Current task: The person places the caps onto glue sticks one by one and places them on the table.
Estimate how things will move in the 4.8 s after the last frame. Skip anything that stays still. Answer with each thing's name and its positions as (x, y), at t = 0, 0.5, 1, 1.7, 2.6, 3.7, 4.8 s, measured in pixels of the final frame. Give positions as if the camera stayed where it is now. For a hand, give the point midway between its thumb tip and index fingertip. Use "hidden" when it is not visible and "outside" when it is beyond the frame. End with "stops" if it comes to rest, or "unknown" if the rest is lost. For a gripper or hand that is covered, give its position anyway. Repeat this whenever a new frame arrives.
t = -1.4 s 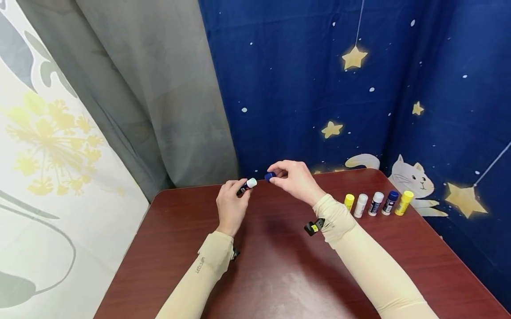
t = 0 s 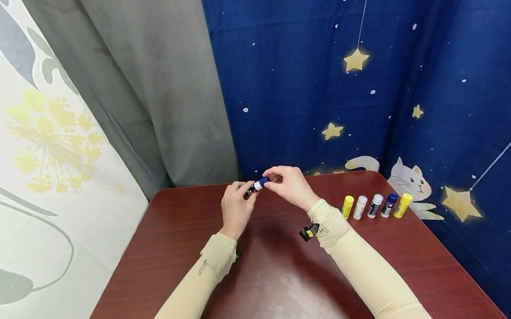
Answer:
dark blue glue stick: (252, 190) (252, 190) (252, 191) (253, 192) (253, 186) (299, 194) (327, 209)
blue glue stick cap: (263, 181) (262, 182) (261, 184) (259, 188) (264, 177) (304, 183) (330, 197)
left hand: (251, 186) (252, 187) (251, 188) (253, 191) (248, 187) (240, 186) (241, 187)
right hand: (259, 181) (257, 183) (256, 184) (254, 187) (258, 178) (297, 184) (322, 197)

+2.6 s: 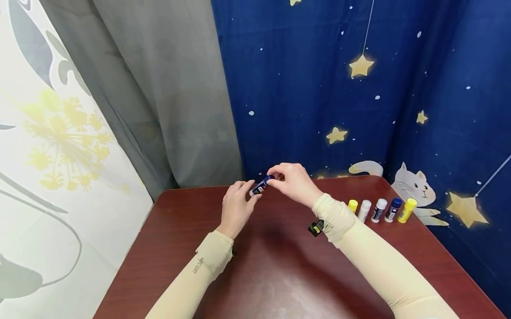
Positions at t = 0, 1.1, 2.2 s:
dark blue glue stick: (259, 188) (303, 196) (331, 212)
blue glue stick cap: (269, 179) (309, 185) (334, 200)
right hand: (263, 179) (301, 186) (326, 200)

